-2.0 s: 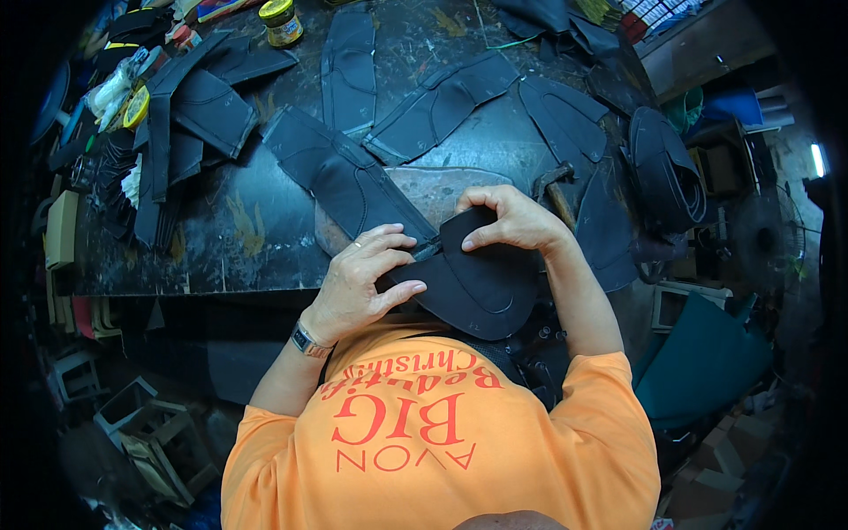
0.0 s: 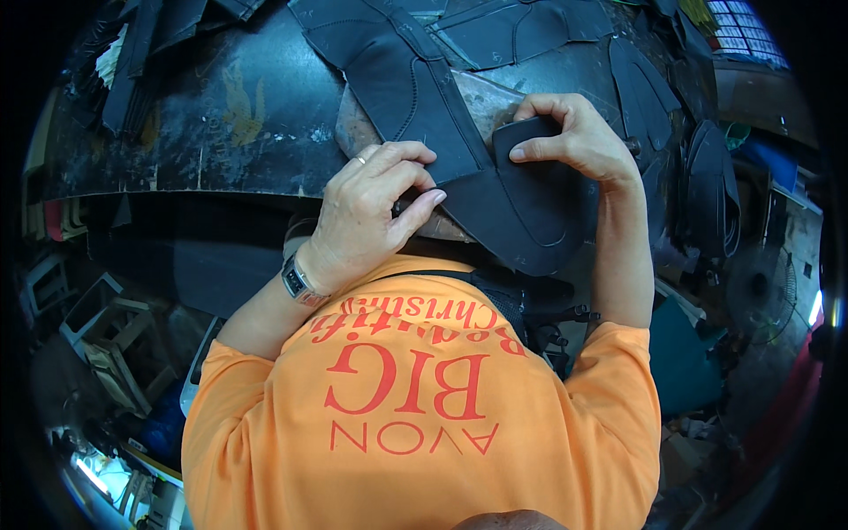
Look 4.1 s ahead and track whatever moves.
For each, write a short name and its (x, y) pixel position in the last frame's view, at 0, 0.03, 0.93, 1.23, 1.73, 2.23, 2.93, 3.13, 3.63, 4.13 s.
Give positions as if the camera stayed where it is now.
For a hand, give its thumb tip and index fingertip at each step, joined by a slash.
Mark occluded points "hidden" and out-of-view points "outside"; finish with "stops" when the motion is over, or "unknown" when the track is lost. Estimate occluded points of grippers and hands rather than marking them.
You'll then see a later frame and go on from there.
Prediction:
black rounded leather shoe vamp: (526, 207) (526, 206) (523, 201) (522, 201) (519, 199) (521, 148) (521, 155) (522, 156) (536, 157) (519, 204)
long black leather heel strip: (391, 73) (391, 73) (392, 72) (391, 74) (391, 74) (385, 72) (378, 78) (379, 79) (372, 57) (372, 57)
left hand: (432, 195)/(420, 187) (433, 195)/(420, 187) (432, 197)/(421, 190) (433, 197)/(422, 189) (434, 193)/(422, 188) (438, 194)/(423, 189) (410, 183)/(416, 164) (411, 182)/(416, 164) (409, 225)/(437, 186) (450, 223)/(479, 166)
right hand: (517, 156)/(520, 140) (517, 157)/(521, 140) (512, 156)/(516, 136) (511, 155)/(515, 135) (517, 139)/(527, 103) (474, 238)/(478, 178) (486, 226)/(471, 186) (481, 226)/(467, 188) (500, 215)/(498, 181) (577, 189)/(593, 166)

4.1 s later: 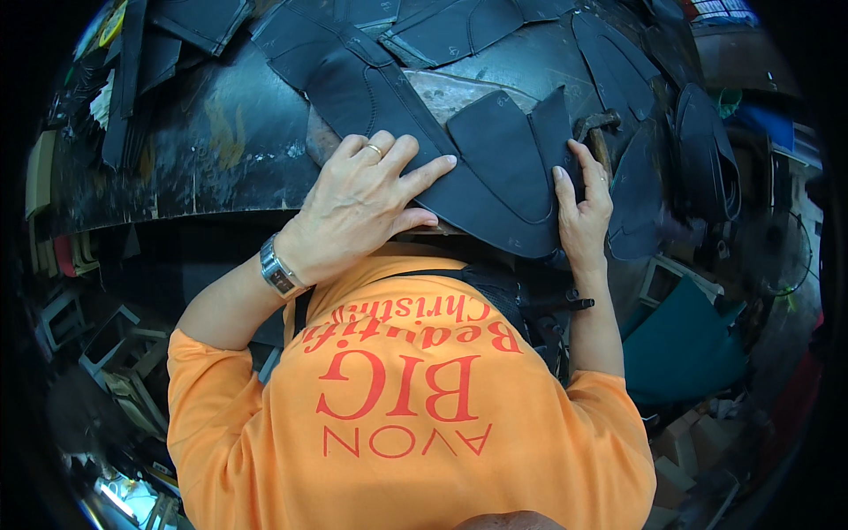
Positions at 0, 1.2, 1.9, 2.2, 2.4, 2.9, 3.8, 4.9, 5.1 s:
black rounded leather shoe vamp: (507, 185) (507, 185) (507, 185) (507, 185) (507, 185) (531, 230) (454, 217) (416, 212) (408, 192)
long black leather heel strip: (344, 79) (344, 79) (344, 79) (344, 79) (344, 79) (308, 104) outside outside outside
wooden-handled hammer: (598, 143) (505, 155) (425, 177) (521, 147) (606, 134) (604, 142) (600, 156) stops
left hand: (429, 219)/(448, 159) (352, 124)/(365, 94) (346, 113)/(359, 92) (354, 116)/(365, 93) (425, 121)/(426, 82) (509, 221)/(487, 193) (409, 182)/(367, 153) (384, 26)/(396, 29) (413, 22)/(426, 36)
right hand: (560, 171)/(573, 145) (502, 190)/(497, 145) (460, 197)/(443, 162) (535, 178)/(535, 141) (590, 150)/(600, 128) (587, 66)/(557, 48) (508, 38)/(504, 13) (455, 238)/(421, 167) (451, 170)/(435, 127)

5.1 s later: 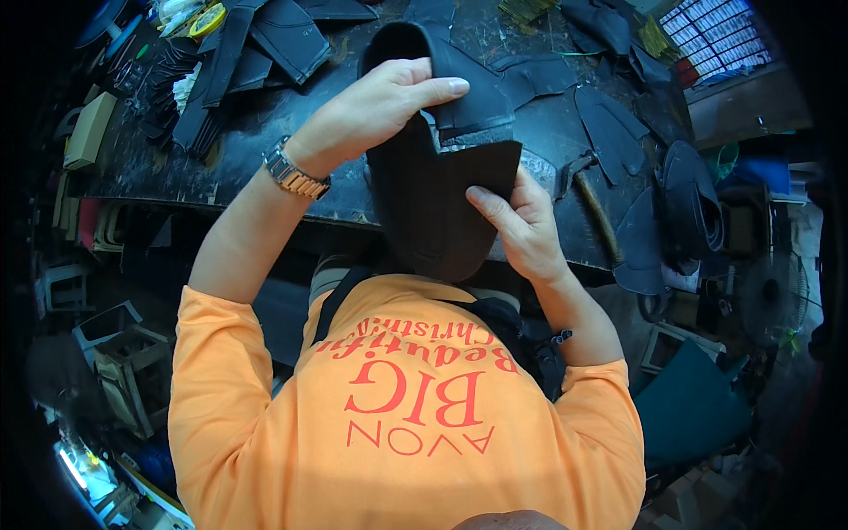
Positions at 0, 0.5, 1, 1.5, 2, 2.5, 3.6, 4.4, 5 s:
long black leather heel strip: (401, 34) (409, 37) (415, 39) (416, 41) (416, 42) (414, 41) (400, 45) (388, 50) (378, 55)
left hand: (459, 87)/(465, 99) (479, 111)/(476, 115) (489, 114)/(482, 124) (492, 120)/(491, 125) (489, 129)/(493, 129) (490, 129)/(490, 131) (481, 131)/(485, 129) (474, 136)/(466, 144) (456, 160)/(458, 156)
right hand: (475, 193)/(466, 162) (484, 193)/(490, 154) (485, 191)/(493, 154) (487, 190)/(497, 157) (486, 191)/(493, 160) (484, 191)/(485, 166) (476, 191)/(473, 175) (472, 192)/(466, 177) (466, 193)/(454, 189)

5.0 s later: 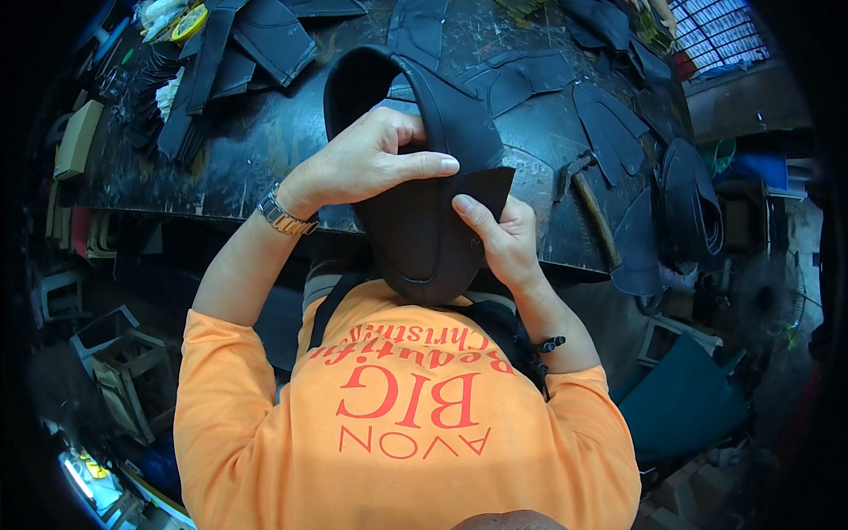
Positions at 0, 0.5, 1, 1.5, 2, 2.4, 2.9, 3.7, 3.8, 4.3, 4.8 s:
black rounded leather shoe vamp: (427, 235) (419, 241) (416, 240) (414, 240) (412, 243) (412, 242) (412, 242) (413, 248) (414, 247) (417, 251) (423, 250)
long black leather heel strip: (363, 58) (362, 60) (362, 60) (360, 62) (359, 62) (358, 63) (356, 64) (342, 82) (343, 82) (336, 92) (333, 105)
left hand: (450, 168)/(451, 163) (446, 156)/(439, 167) (441, 159)/(439, 167) (441, 166)/(424, 178) (450, 163)/(433, 174) (446, 164)/(422, 174) (444, 163)/(425, 174) (431, 195)/(431, 175) (432, 200)/(434, 173) (427, 207)/(435, 177) (430, 210)/(435, 167)
right hand: (460, 202)/(448, 196) (452, 217)/(444, 207) (453, 215)/(442, 211) (454, 210)/(440, 212) (447, 215)/(441, 216) (450, 212)/(441, 215) (450, 210)/(441, 210) (446, 209)/(437, 205) (446, 210)/(438, 206) (454, 214)/(476, 225) (463, 192)/(477, 224)

